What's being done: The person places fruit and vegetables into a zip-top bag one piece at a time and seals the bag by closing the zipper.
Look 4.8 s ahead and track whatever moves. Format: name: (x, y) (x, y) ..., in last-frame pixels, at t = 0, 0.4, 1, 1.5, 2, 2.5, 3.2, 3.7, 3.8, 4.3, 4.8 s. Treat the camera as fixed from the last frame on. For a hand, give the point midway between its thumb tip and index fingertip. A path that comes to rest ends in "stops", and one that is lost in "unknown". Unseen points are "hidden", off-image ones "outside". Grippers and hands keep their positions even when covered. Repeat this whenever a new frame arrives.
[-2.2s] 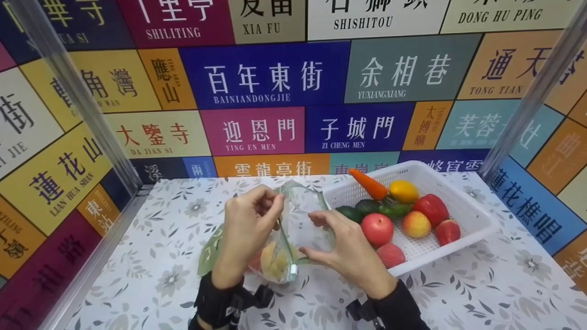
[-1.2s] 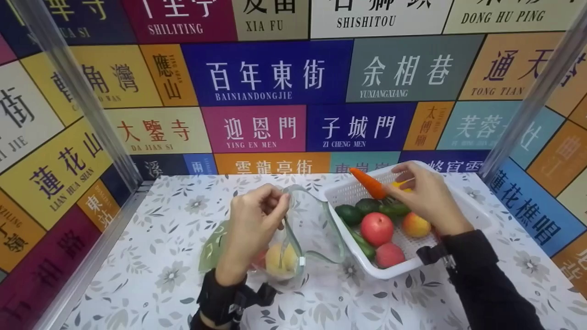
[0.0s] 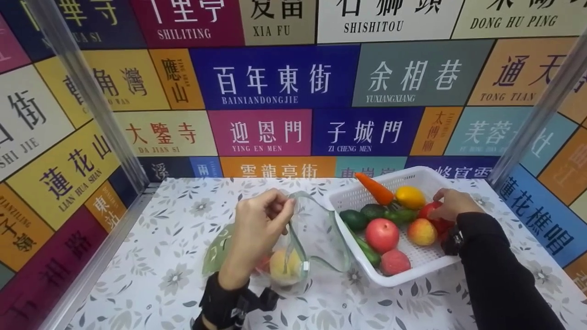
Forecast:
red bell pepper: (433, 214) (429, 217) (432, 218) (430, 205) (420, 191) (386, 200) (330, 228) (312, 230) (310, 229) (302, 230) (291, 230)
right hand: (436, 206) (432, 210) (429, 208) (433, 192) (432, 179) (403, 189) (346, 221) (322, 224) (320, 222) (304, 226) (295, 226)

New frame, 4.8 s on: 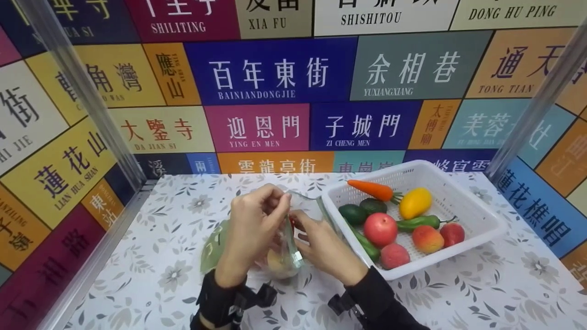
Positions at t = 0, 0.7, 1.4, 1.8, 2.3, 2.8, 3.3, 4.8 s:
clear zip-top bag with green trim: (283, 242) (281, 239) (284, 231) (270, 213) (256, 210) (276, 230) (287, 247) (289, 248)
red bell pepper: (290, 225) (271, 234) (291, 229) (280, 207) (270, 225) (270, 235) hidden hidden
left hand: (294, 196) (283, 191) (267, 186) (230, 151) (215, 136) (272, 185) (299, 202) (302, 204)
right hand: (294, 221) (342, 251) (329, 216) (331, 183) (318, 184) (323, 223) (347, 245) (381, 219)

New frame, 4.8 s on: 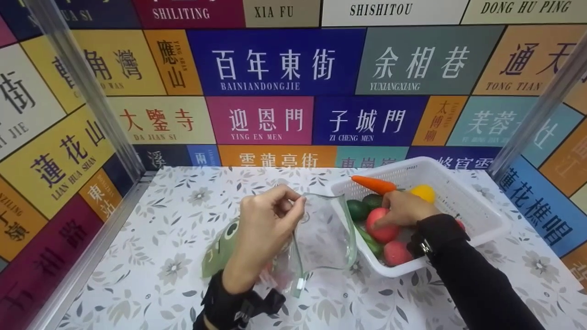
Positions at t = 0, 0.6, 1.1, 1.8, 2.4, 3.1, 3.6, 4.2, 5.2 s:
pinkish-red apple: (382, 225) (389, 201) (379, 203) (327, 231) (310, 233) (291, 258) stops
right hand: (384, 215) (396, 191) (392, 194) (338, 222) (311, 228) (321, 230) (377, 193) (385, 186) (386, 193)

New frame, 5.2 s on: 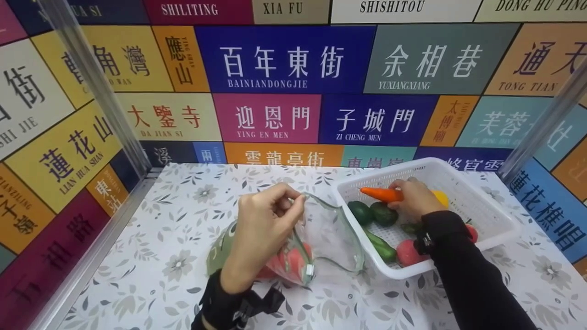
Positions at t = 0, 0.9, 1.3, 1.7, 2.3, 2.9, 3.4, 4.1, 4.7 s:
orange carrot: (383, 194) (399, 168) (406, 157) (409, 166) (402, 209) (344, 230) (311, 230) (301, 236) (300, 240)
right hand: (393, 193) (406, 174) (417, 164) (426, 173) (428, 216) (371, 229) (327, 230) (310, 238) (372, 199)

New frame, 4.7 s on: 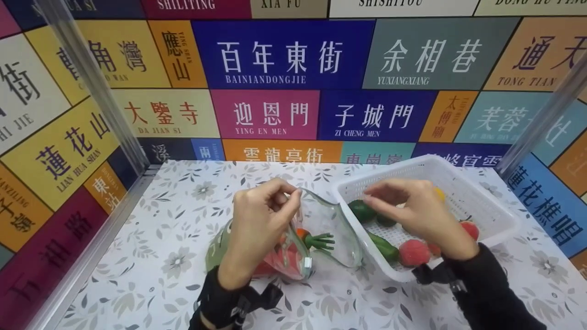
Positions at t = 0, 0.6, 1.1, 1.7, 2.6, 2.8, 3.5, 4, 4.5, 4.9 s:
yellow mango: (438, 195) (438, 195) (417, 208) (413, 208) (418, 197) (419, 193) (397, 205) (338, 226) (309, 237) (310, 259)
right hand: (371, 195) (432, 178) (425, 192) (418, 198) (426, 186) (428, 181) (413, 196) (357, 220) (328, 228) (357, 216)

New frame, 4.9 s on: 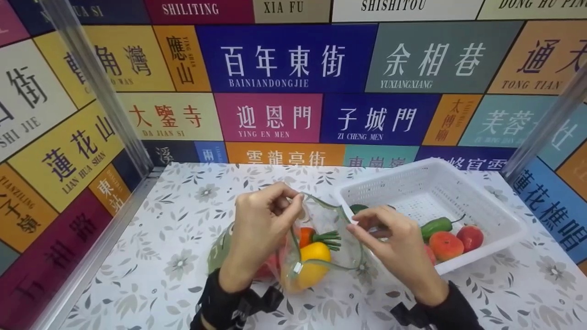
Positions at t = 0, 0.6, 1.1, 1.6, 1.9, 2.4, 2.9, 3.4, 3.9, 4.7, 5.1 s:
long green pepper: (435, 227) (435, 227) (435, 227) (422, 230) (422, 228) (420, 209) (420, 190) (409, 191) (363, 223) (309, 233) (300, 237)
right hand: (359, 220) (427, 185) (449, 210) (439, 219) (435, 211) (438, 182) (436, 175) (435, 181) (393, 219) (318, 231) (327, 225)

